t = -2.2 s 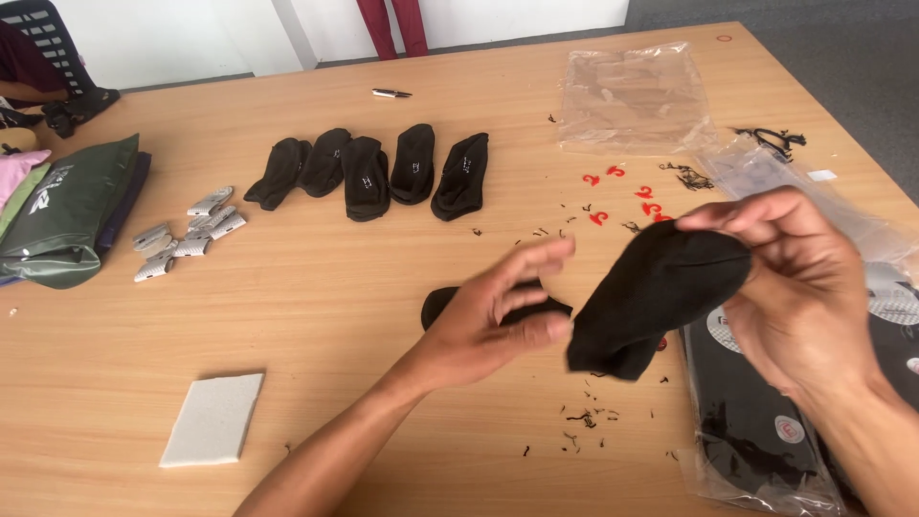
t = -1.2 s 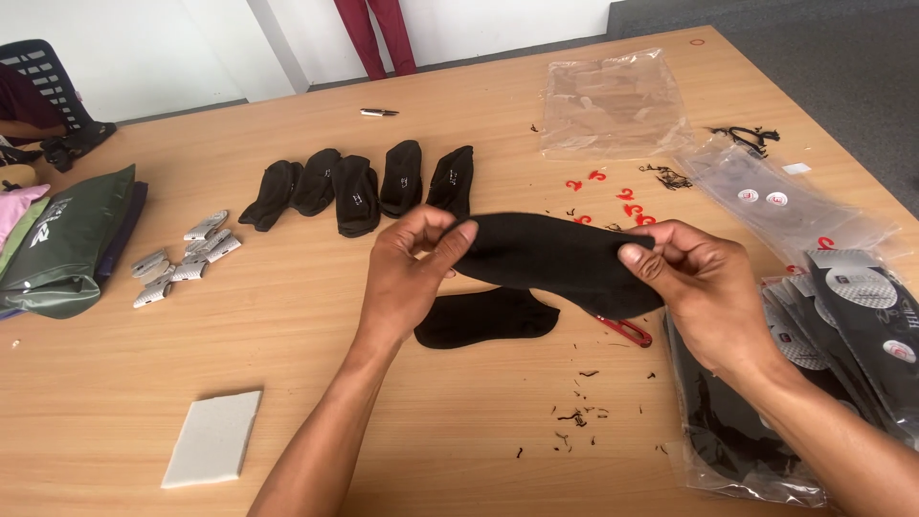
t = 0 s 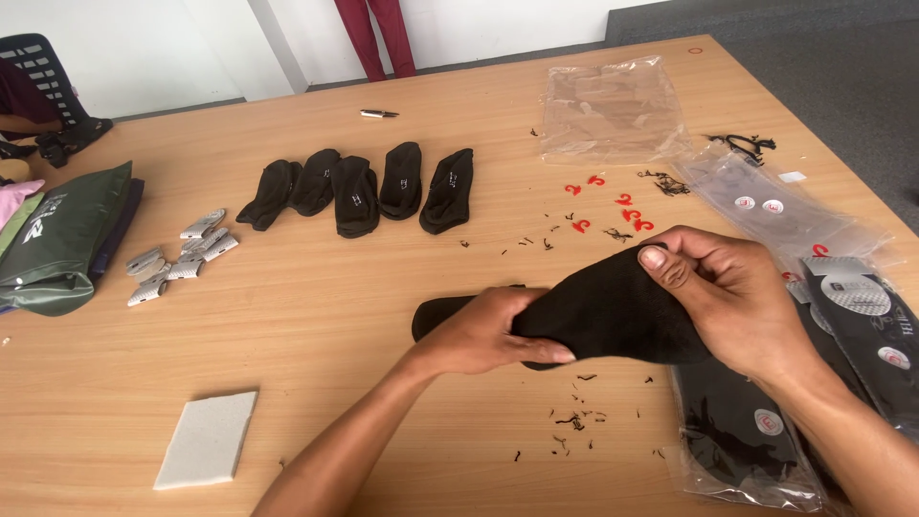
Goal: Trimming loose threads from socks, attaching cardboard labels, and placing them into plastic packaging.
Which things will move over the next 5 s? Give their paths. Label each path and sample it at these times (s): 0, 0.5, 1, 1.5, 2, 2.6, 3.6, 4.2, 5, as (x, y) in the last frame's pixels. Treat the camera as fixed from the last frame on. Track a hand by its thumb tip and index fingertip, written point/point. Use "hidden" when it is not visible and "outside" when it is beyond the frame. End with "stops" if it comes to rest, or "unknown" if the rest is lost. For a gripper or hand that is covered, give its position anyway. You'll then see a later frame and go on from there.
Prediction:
black ankle sock: (615, 309) (555, 294) (496, 305) (466, 278) (464, 265) (471, 292) (516, 249) (468, 308) (476, 314)
left hand: (572, 357)/(564, 330) (473, 263)/(459, 285) (427, 287)/(438, 282) (419, 290)/(411, 274) (383, 255)/(392, 255) (396, 280)/(399, 269) (424, 301)/(443, 283) (400, 304)/(409, 303) (491, 374)/(491, 328)
right hand: (647, 251)/(650, 284) (625, 250)/(635, 280) (544, 275)/(543, 282) (513, 239)/(513, 242) (525, 235)/(521, 247) (532, 259)/(529, 271) (548, 181)/(550, 206) (519, 274)/(524, 282) (504, 355)/(496, 298)

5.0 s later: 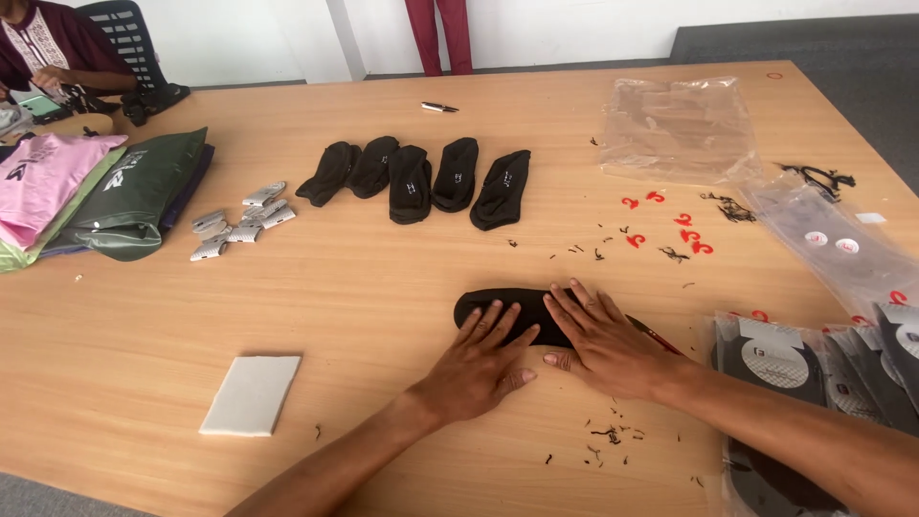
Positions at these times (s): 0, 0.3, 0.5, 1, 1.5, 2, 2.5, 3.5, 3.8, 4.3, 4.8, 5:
black ankle sock: (524, 314) (523, 316) (520, 316) (524, 306) (558, 290) (615, 330) (649, 316) (624, 301) (636, 369) (655, 363) (631, 383) (630, 373)
black ankle sock: (524, 322) (524, 322) (520, 324) (523, 312) (548, 295) (596, 337) (621, 318) (632, 305) (644, 382) (663, 375) (650, 388) (648, 376)
checkered cardboard sock label: (244, 233) (244, 233) (244, 233) (244, 233) (244, 233) (244, 233) (288, 230) (434, 222) (572, 273) (597, 247) (663, 310) (641, 303)
left hand: (534, 375)/(538, 330) (518, 366)/(519, 329) (466, 291)/(461, 277) (493, 270)/(486, 269) (556, 229)/(575, 206) (577, 240)/(574, 211) (277, 235)/(245, 205) (418, 250)/(403, 205) (551, 306)/(543, 240) (522, 236)/(537, 202) (596, 305)/(599, 278) (590, 302)/(589, 246)
right hand: (547, 358)/(544, 302) (547, 341)/(549, 301) (562, 313)/(559, 290) (558, 313)/(552, 287) (554, 247)/(536, 215) (597, 251)/(588, 251) (687, 257)/(687, 244) (671, 244)/(661, 244) (644, 258)/(630, 271) (647, 260)/(632, 274) (616, 309)/(604, 299) (627, 306)/(618, 284)

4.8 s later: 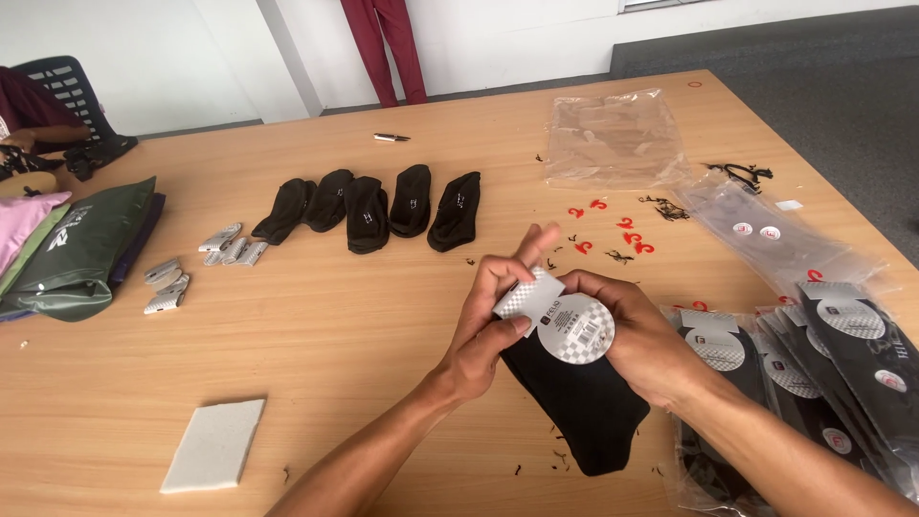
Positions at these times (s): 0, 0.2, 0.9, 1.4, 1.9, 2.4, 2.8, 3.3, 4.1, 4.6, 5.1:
black ankle sock: (579, 385) (574, 375) (568, 351) (555, 343) (468, 307) (441, 313) (449, 315) (458, 317) (473, 315) (486, 282) (505, 294)
black ankle sock: (574, 388) (570, 378) (565, 354) (553, 346) (465, 310) (438, 316) (446, 318) (455, 320) (471, 318) (484, 285) (502, 297)
checkered cardboard sock label: (560, 316) (552, 311) (542, 306) (549, 301) (448, 258) (405, 258) (425, 261) (437, 267) (451, 267) (444, 230) (458, 246)
clear plastic sleeve: hidden hidden hidden hidden hidden (804, 259) (804, 218) (743, 218) (511, 220) (498, 200) (490, 208)
left hand: (527, 316)/(529, 290) (528, 313)/(525, 260) (541, 293)/(542, 277) (534, 285)/(528, 272) (439, 241)/(426, 219) (401, 236)/(392, 218) (421, 244)/(413, 226) (437, 250)/(428, 231) (470, 248)/(480, 234) (459, 219)/(463, 208) (471, 234)/(477, 220)
right hand: (558, 316)/(546, 308) (566, 313)/(556, 293) (575, 273)/(571, 278) (552, 281)/(544, 282) (691, 200)/(681, 197) (816, 245)/(840, 246) (835, 197)/(875, 225) unknown

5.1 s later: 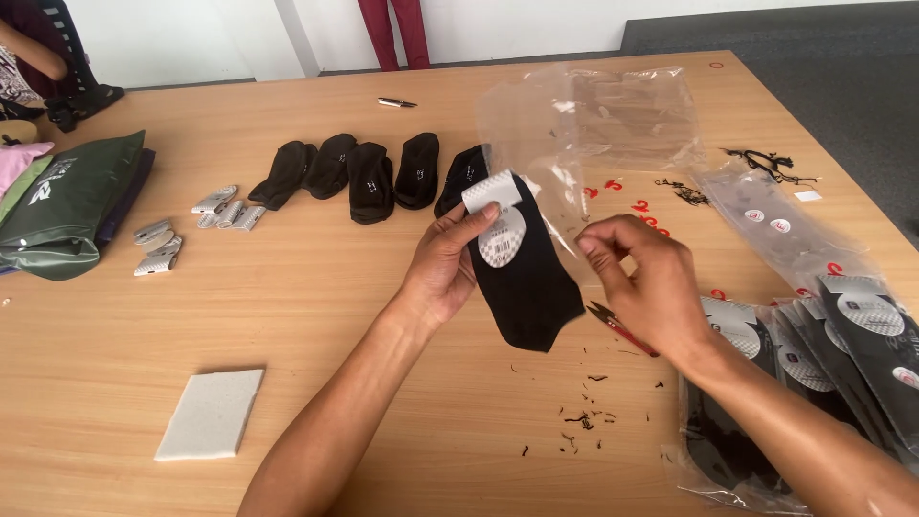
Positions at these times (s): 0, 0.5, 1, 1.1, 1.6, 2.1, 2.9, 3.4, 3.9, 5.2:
black ankle sock: (524, 273) (511, 297) (508, 308) (506, 306) (485, 275) (471, 270) (467, 249) (474, 258) (478, 264) (520, 283)
black ankle sock: (521, 276) (509, 300) (506, 311) (504, 309) (483, 278) (470, 273) (466, 251) (473, 261) (476, 266) (518, 285)
checkered cardboard sock label: (497, 220) (511, 250) (516, 265) (518, 266) (478, 225) (476, 223) (453, 203) (457, 204) (456, 212) (495, 229)
clear plastic sleeve: (538, 180) (538, 225) (593, 238) (603, 244) (541, 181) (498, 167) (595, 264) (586, 295) (629, 289) (629, 289)
round white sticker with red mark: (780, 225) (780, 225) (780, 225) (780, 225) (780, 225) (780, 225) (780, 225) (780, 225) (780, 225) (576, 309)
left hand: (494, 209)/(499, 195) (517, 236)/(515, 216) (524, 254)/(525, 233) (524, 258)/(526, 238) (484, 217)/(486, 202) (480, 211)/(477, 195) (450, 192)/(444, 176) (450, 190)/(444, 177) (453, 199)/(444, 186) (483, 217)/(477, 203)
right hand: (580, 246)/(578, 248) (598, 266)/(608, 259) (590, 295)/(588, 258) (592, 302)/(584, 265) (649, 306)/(627, 278) (621, 195)/(621, 215) (613, 233)/(617, 232) (644, 302)/(662, 254) (781, 203)/(760, 209) (582, 313)/(580, 305)

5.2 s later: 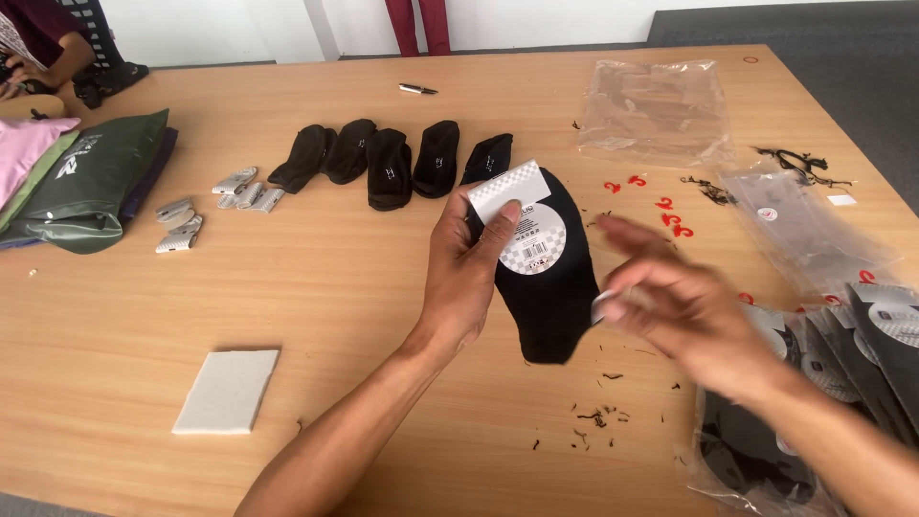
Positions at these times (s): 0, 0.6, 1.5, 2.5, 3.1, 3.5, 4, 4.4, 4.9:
black ankle sock: (546, 276) (556, 291) (570, 303) (584, 293) (701, 267) (861, 234) (847, 414) (838, 429) (704, 432)
black ankle sock: (543, 279) (553, 294) (567, 306) (581, 295) (699, 270) (856, 236) (840, 419) (832, 434) (699, 436)
checkered cardboard sock label: (523, 220) (535, 229) (550, 241) (560, 231) (711, 207) (863, 153) (765, 336) (764, 350) (642, 366)
clear plastic sleeve: (670, 287) (670, 287) (670, 287) (670, 287) (670, 287) (670, 287) (609, 277) (594, 276) (562, 313)
round white sticker with red mark: (600, 306) (569, 314) (585, 325) hidden (722, 296) hidden hidden hidden hidden
left hand: (511, 207)/(505, 193) (521, 215)/(513, 200) (539, 226)/(531, 212) (549, 218)/(539, 204) (715, 202)/(695, 176) (713, 289)/(702, 244) (662, 331)/(667, 328) (620, 307)/(633, 268) (565, 330)/(552, 335)
right hand: (608, 310)/(606, 301) (569, 327)/(580, 328) (568, 333)/(569, 320) (583, 320)/(582, 314) (728, 206)/(717, 188) (866, 161)/(853, 165) (771, 330)/(743, 338) (766, 343)/(741, 356) (646, 356)/(621, 351)

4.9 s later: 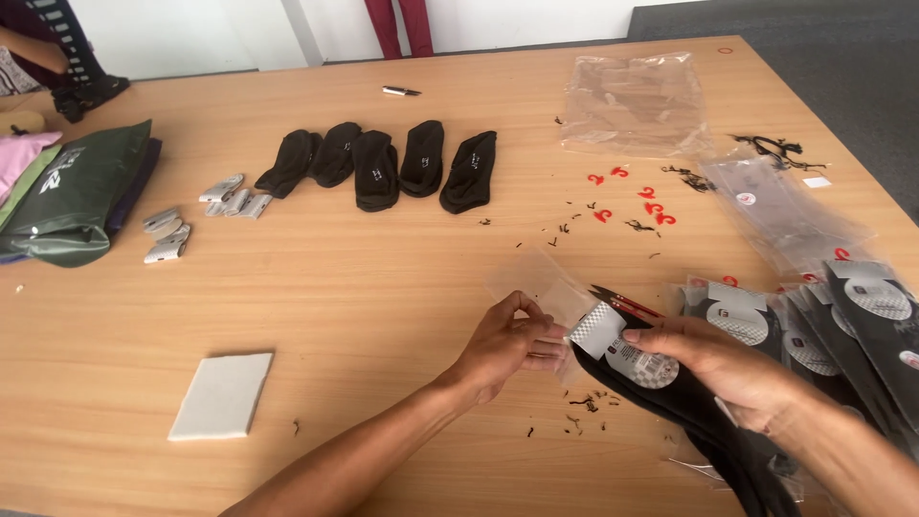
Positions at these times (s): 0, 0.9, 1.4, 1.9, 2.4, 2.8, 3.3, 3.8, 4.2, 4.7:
black ankle sock: (686, 409) (679, 418) (697, 395) (670, 401) (605, 375) (579, 347) (569, 320) (577, 307) (582, 306) (582, 299)
black ankle sock: (682, 414) (675, 422) (692, 402) (667, 405) (602, 378) (576, 350) (566, 323) (574, 309) (579, 308) (579, 301)
checkered cardboard sock label: (626, 349) (627, 370) (625, 357) (610, 360) (576, 313) (553, 285) (546, 266) (558, 250) (563, 252) (561, 240)
clear plastic sleeve: (543, 299) (517, 303) (499, 309) (517, 306) (545, 269) (524, 239) (524, 229) (532, 205) (540, 208) (537, 188)
round white sticker with red mark: hidden (717, 436) (728, 392) (689, 393) (620, 387) (594, 353) (587, 341) (591, 336) (594, 342) (597, 330)
left hand: (551, 318)/(538, 324) (535, 314)/(530, 315) (563, 335)/(560, 341) (572, 367)/(572, 360) (563, 327)/(556, 324) (561, 328)/(555, 325) (525, 256)/(531, 262) (544, 248)/(555, 251) (546, 247)/(567, 257) (559, 253)/(566, 251)
right hand: (628, 339)/(606, 337) (630, 360)/(608, 342) (622, 340)/(601, 335) (610, 347)/(615, 356) (584, 309)/(569, 308) (576, 299)/(578, 278) (565, 277)/(571, 273) (570, 274)/(586, 288) (578, 271)/(585, 269) (576, 268)/(573, 272)

